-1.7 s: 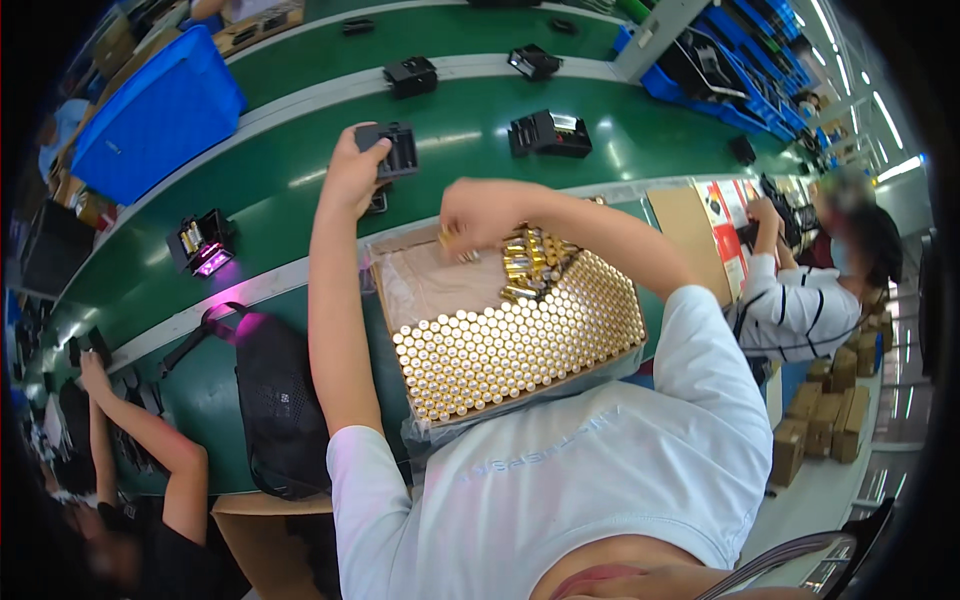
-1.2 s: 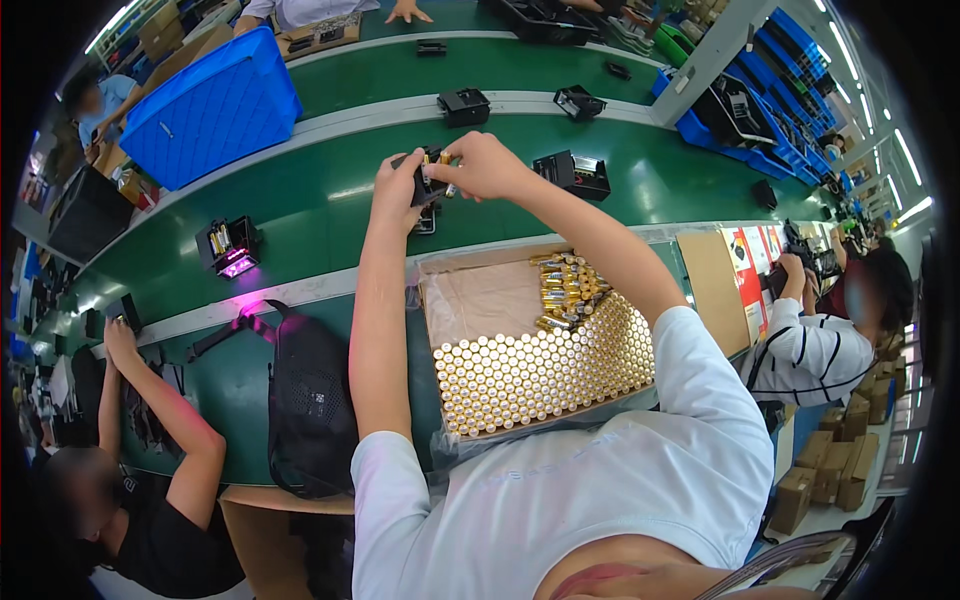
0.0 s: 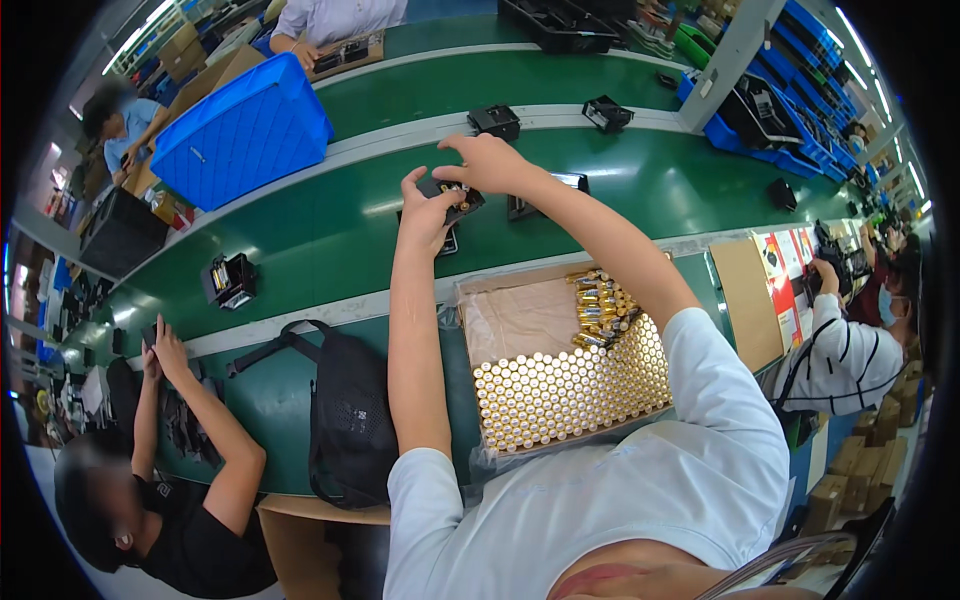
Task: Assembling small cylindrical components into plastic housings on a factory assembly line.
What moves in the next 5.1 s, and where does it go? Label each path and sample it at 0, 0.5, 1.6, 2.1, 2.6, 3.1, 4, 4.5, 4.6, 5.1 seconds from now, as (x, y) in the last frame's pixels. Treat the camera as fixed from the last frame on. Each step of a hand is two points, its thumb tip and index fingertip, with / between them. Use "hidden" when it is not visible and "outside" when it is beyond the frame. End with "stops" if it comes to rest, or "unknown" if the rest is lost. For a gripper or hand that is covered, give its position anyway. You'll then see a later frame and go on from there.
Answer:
black plastic battery housing: (453, 195) (455, 198) (231, 312) stops
black plastic battery housing: (528, 202) (528, 202) (473, 218) (503, 212) (496, 200) (470, 193) (453, 192) (464, 185) (466, 186) (459, 191)
handful of gold and silver batteries: (456, 192) (456, 196) hidden (239, 304) stops
handful of gold and silver batteries: hidden hidden (573, 303) (546, 268) (517, 232) (480, 187) (475, 193) (466, 181) (467, 183) (463, 189)
left hand: (459, 196)/(427, 169) (443, 203)/(413, 172) (437, 222)/(445, 201) (479, 209)/(473, 189) (481, 179)/(472, 171) (463, 179)/(446, 173) (455, 183)/(429, 173) (478, 193)/(444, 165) (480, 194)/(444, 164) (474, 201)/(440, 170)
right hand: (441, 163)/(445, 141) (449, 188)/(466, 205) (588, 284)/(586, 281) (581, 286)/(578, 281) (527, 245)/(539, 246) (486, 198)/(490, 203) (480, 192)/(468, 179) (468, 173)/(462, 156) (466, 171)/(466, 161) (468, 180)/(490, 198)

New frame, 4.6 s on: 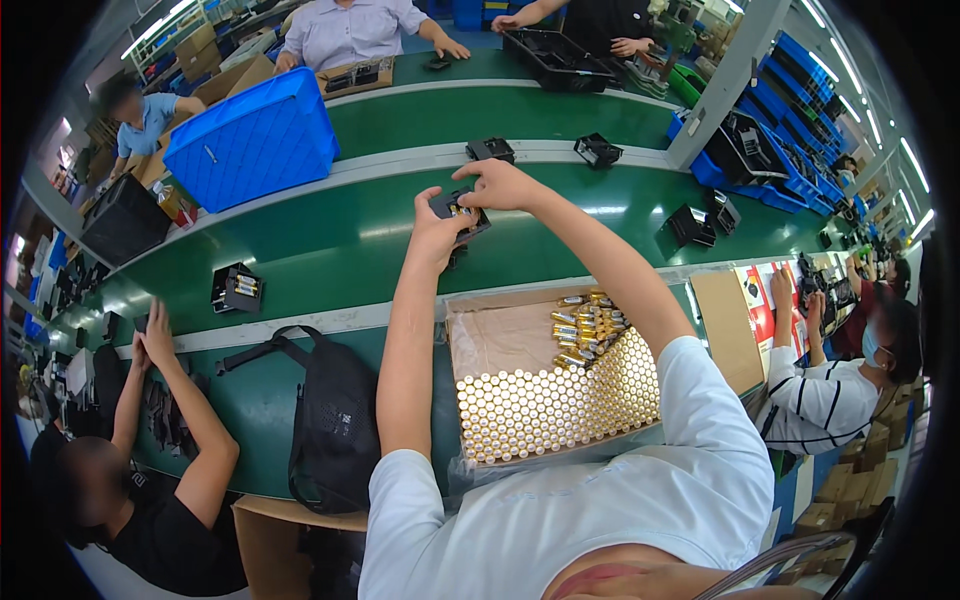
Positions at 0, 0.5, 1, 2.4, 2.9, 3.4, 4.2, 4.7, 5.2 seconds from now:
black plastic battery housing: (461, 213) (461, 218) (426, 237) (259, 276) stops
black plastic battery housing: (689, 226) (689, 226) (689, 226) (609, 223) (536, 232) (509, 236) (482, 229) (471, 225) (448, 246)
black plastic battery housing: (722, 211) (722, 211) (722, 211) (722, 211) (722, 211) (722, 211) (722, 211) (722, 211) (650, 214)
handful of gold and silver batteries: (461, 211) (465, 218) hidden (259, 270) stops
handful of gold and silver batteries: hidden hidden (580, 305) (646, 223) (549, 225) (523, 239) (509, 224) (474, 221) (456, 230)
left hand: (473, 221)/(441, 191) (467, 228)/(437, 196) (399, 218)/(372, 199) (558, 221)/(558, 215) (495, 211)/(497, 215) (478, 214)/(472, 217) (475, 225)/(451, 206) (478, 230)/(456, 203) (434, 229)/(416, 210)
right hand: (461, 199)/(462, 190) (463, 207)/(482, 226) (574, 325)/(580, 314) (582, 232)/(590, 244) (514, 230)/(533, 240) (503, 254)/(499, 254) (494, 223)/(490, 200) (476, 218)/(485, 228) (552, 202)/(555, 189)

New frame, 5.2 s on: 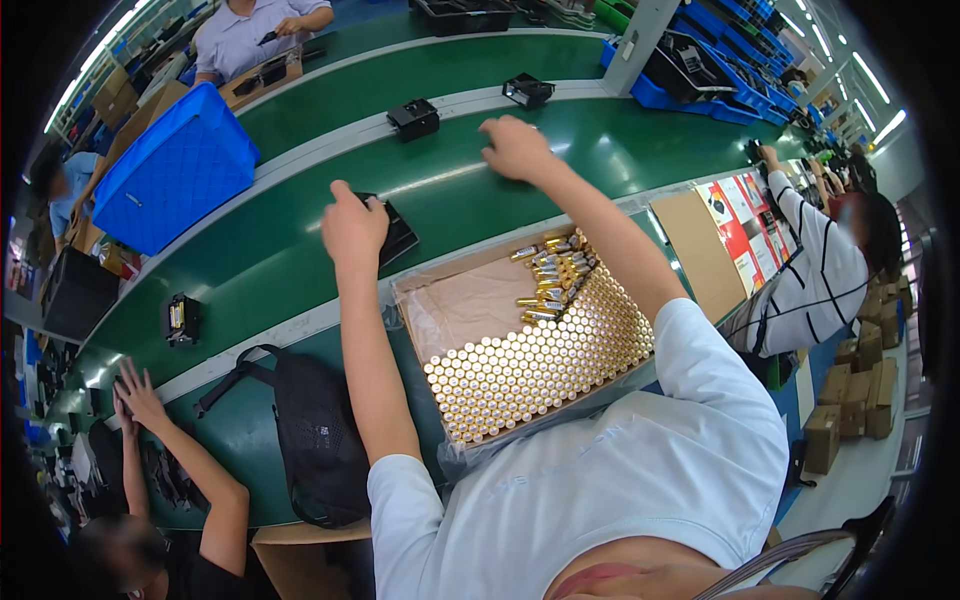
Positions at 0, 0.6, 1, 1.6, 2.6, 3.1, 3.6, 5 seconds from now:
black plastic battery housing: (381, 222) (213, 310) stops
black plastic battery housing: (548, 149) (454, 167) (441, 196) (420, 194) (418, 199) (419, 197) (406, 192) (417, 219)
handful of gold and silver batteries: (311, 234) (210, 301) stops
handful of gold and silver batteries: hidden hidden (531, 295) (530, 302) (483, 260) (431, 189) (416, 190) hidden
left hand: (370, 207)/(347, 191) (441, 205)/(434, 171) (437, 204)/(430, 196) (412, 196)/(402, 185) (415, 186)/(412, 180) (408, 169)/(411, 172) (406, 176)/(387, 171) (344, 207)/(323, 187)
right hand: (489, 151)/(490, 137) (460, 189)/(456, 188) (531, 301)/(534, 284) (540, 320)/(535, 297) (492, 267)/(494, 265) (428, 191)/(432, 190) (432, 187)/(424, 180) (677, 373)/(668, 368)

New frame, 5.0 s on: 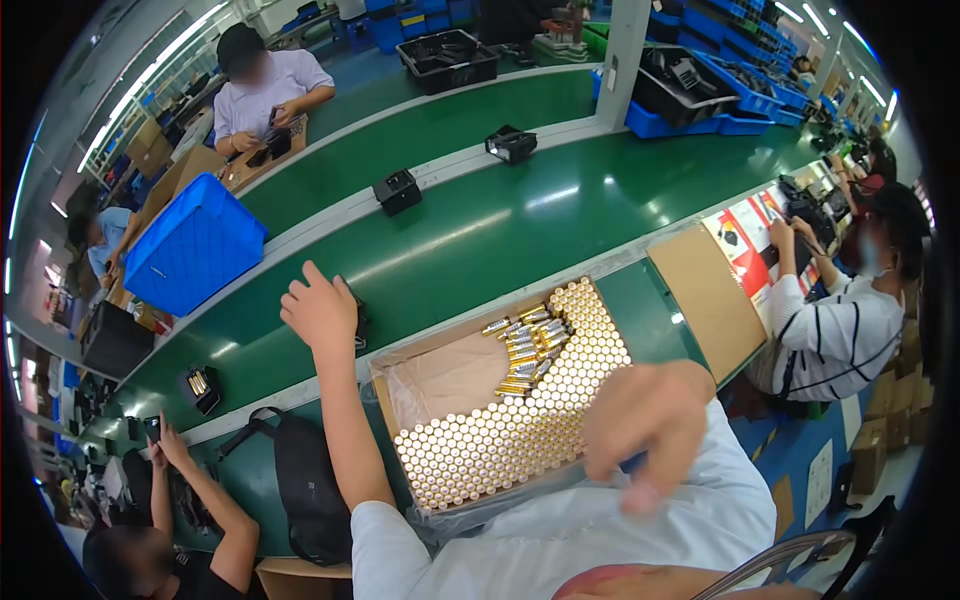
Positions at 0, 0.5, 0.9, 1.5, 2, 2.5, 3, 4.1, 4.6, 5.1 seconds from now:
black plastic battery housing: (358, 319) (381, 325) stops
left hand: (336, 290)/(315, 272) (450, 311)/(449, 298) (462, 341)/(462, 322) (462, 340)/(457, 321) (459, 340)/(455, 321) (456, 340)/(452, 321) (451, 341)/(450, 322) (452, 341)/(451, 321) (457, 340)/(453, 321) (464, 335)/(459, 318)
right hand: (596, 477)/(564, 479) (659, 506)/(652, 509) (663, 510)/(653, 508) (626, 513)/(593, 519) (637, 504)/(606, 511) (639, 502)/(624, 503) (629, 502)/(615, 510) (644, 479)/(642, 468) (592, 482)/(608, 465) (530, 349)/(533, 336)

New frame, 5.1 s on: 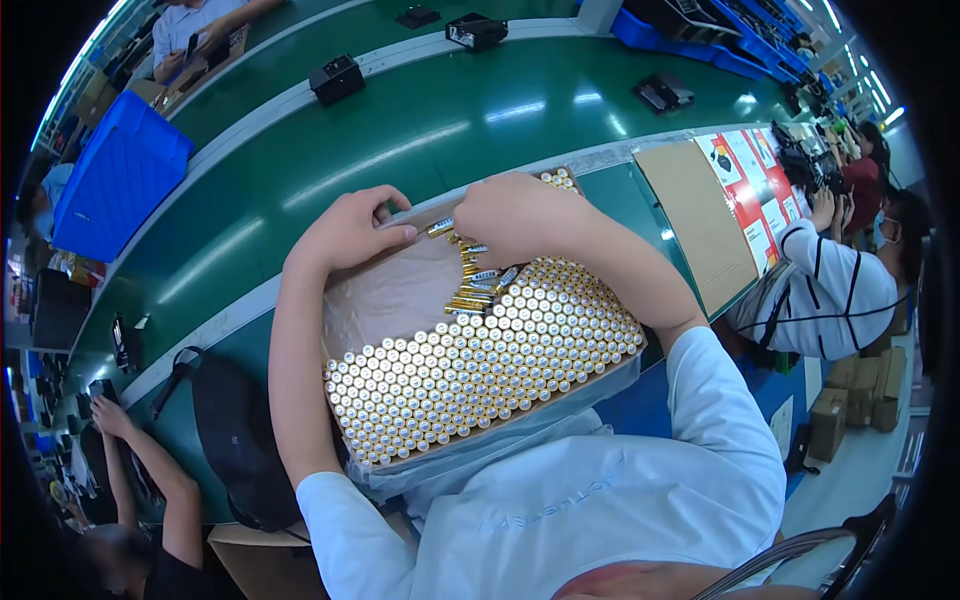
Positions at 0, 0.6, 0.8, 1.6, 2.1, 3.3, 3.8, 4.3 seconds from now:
black plastic battery housing: (663, 94) (663, 94) (663, 94) (663, 94) (663, 94) (663, 94) (663, 94) (391, 140)
handful of gold and silver batteries: (477, 270) (466, 292) (464, 292) (454, 291) (434, 290) (569, 42) (625, 9) (576, 10)
left hand: (403, 237)/(397, 216) (407, 233)/(400, 213) (409, 233)/(403, 213) (409, 233)/(403, 211) (406, 230)/(402, 211) (455, 170)/(438, 139) (464, 122)/(458, 95) (407, 112)/(434, 93)
right hand: (487, 253)/(491, 236) (478, 298)/(488, 273) (477, 299)/(485, 271) (474, 298)/(478, 269) (453, 299)/(459, 273) (559, 83)/(548, 83) (616, 15)/(598, 23) (565, 12)/(557, 24)

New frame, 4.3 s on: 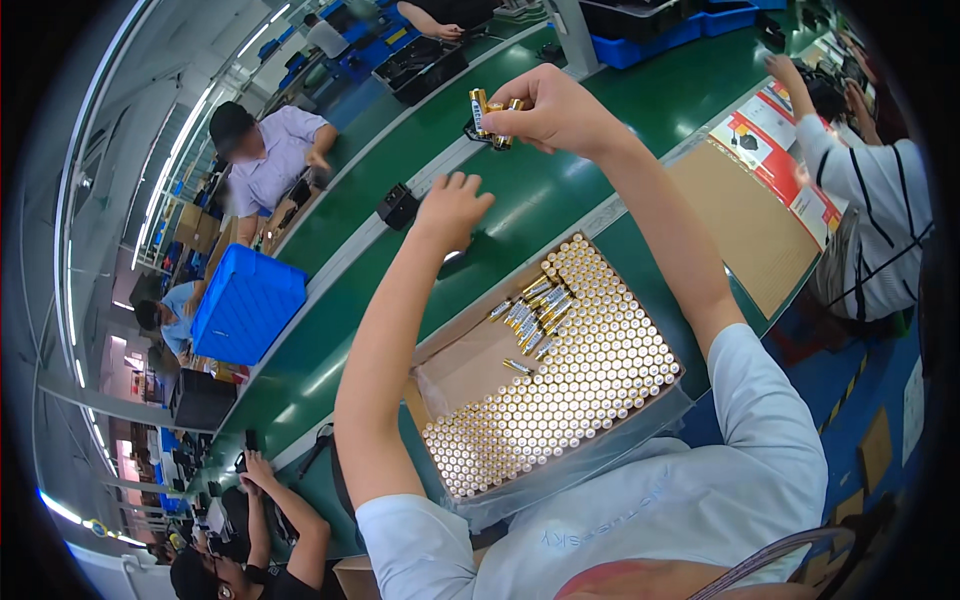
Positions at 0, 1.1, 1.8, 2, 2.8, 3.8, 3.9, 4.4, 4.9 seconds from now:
black plastic battery housing: (461, 240) (401, 262) (390, 276) (390, 278) (396, 285) (403, 277) (398, 276) (400, 282) (382, 298)
handful of gold and silver batteries: (492, 118) (436, 229) (427, 249) (426, 248) (428, 255) (436, 252) (430, 250) (430, 258) hidden
left hand: (454, 223)/(470, 199) (427, 246)/(417, 237) (412, 241)/(408, 237) (405, 245)/(406, 240) (407, 251)/(399, 246) (442, 263)/(411, 240) (439, 261)/(409, 240) (439, 263)/(408, 238) (414, 264)/(384, 253)
right hand: (483, 128)/(493, 132) (436, 236)/(451, 240) (427, 258)/(435, 254) (422, 257)/(426, 253) (425, 261)/(416, 250) (423, 238)/(433, 231) (424, 232)/(443, 234) (426, 248)/(452, 266) (475, 284)/(471, 281)

